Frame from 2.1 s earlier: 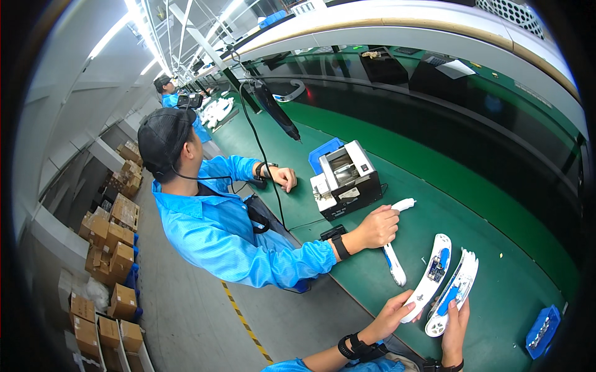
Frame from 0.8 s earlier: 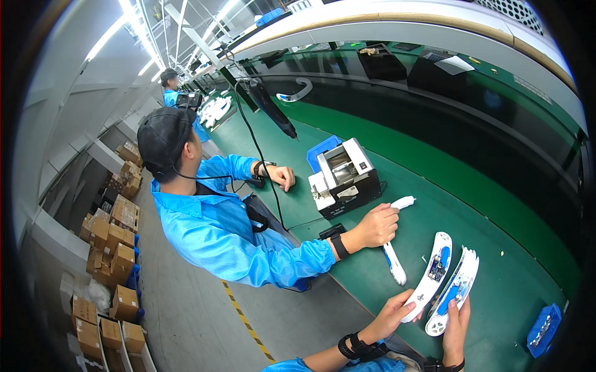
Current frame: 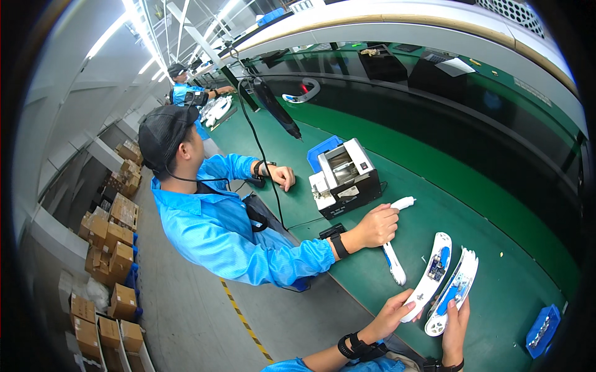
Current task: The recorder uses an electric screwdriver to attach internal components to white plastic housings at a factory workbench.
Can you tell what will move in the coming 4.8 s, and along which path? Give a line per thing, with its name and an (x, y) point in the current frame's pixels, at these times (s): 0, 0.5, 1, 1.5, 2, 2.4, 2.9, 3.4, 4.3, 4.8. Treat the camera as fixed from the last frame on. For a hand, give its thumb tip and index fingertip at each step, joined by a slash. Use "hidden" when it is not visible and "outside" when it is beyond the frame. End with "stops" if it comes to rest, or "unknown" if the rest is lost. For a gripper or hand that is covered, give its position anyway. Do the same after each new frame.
curved white housing with circuit board: (432, 276) (432, 276) (432, 276) (431, 277) (431, 276) (429, 279) (426, 273) (416, 295) (416, 299) (431, 280)
bunch of white housings with blue batteries: (456, 290) (456, 290) (455, 290) (456, 292) (458, 291) (462, 288) (470, 226) (437, 224) (408, 217) (284, 128)
left hand: (413, 302)/(422, 300) (413, 303)/(424, 300) (413, 303)/(424, 300) (413, 303)/(424, 299) (412, 302)/(424, 298) (412, 304)/(424, 299) (406, 294)/(422, 291) (404, 294)/(422, 290) (409, 292)/(424, 288) (414, 296)/(428, 294)
right hand: (452, 299)/(454, 287) (452, 299)/(455, 286) (451, 300)/(455, 286) (455, 299)/(455, 287) (459, 297)/(455, 291) (463, 295)/(457, 290) (482, 231)/(462, 228) (443, 237)/(431, 229) (402, 262)/(412, 228) (452, 268)/(451, 254)

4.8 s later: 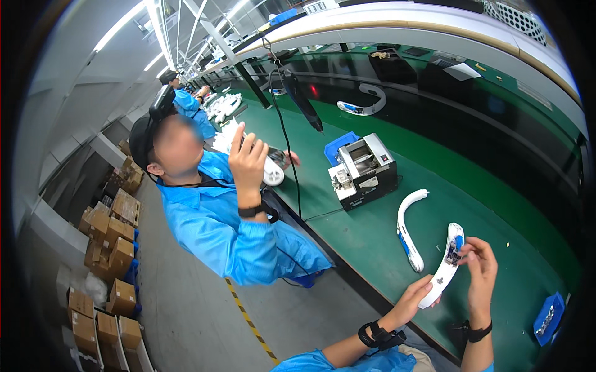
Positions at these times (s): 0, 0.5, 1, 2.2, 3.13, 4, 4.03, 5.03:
curved white housing with circuit board: (447, 267) (447, 266) (449, 267) (446, 256) (442, 236) (454, 244) stops
left hand: (430, 284)/(442, 282) (429, 285)/(440, 285) (430, 289)/(441, 288) (425, 276)/(439, 273) (416, 253)/(415, 244) (405, 268)/(403, 259) (403, 270)/(402, 265) (500, 269)/(498, 270)
right hand: (468, 253)/(466, 240) (461, 263)/(458, 259) (461, 266)/(457, 263) (460, 265)/(452, 262) (422, 312)/(430, 307) (436, 311)/(440, 309) (437, 311)/(441, 309) (501, 284)/(501, 281)

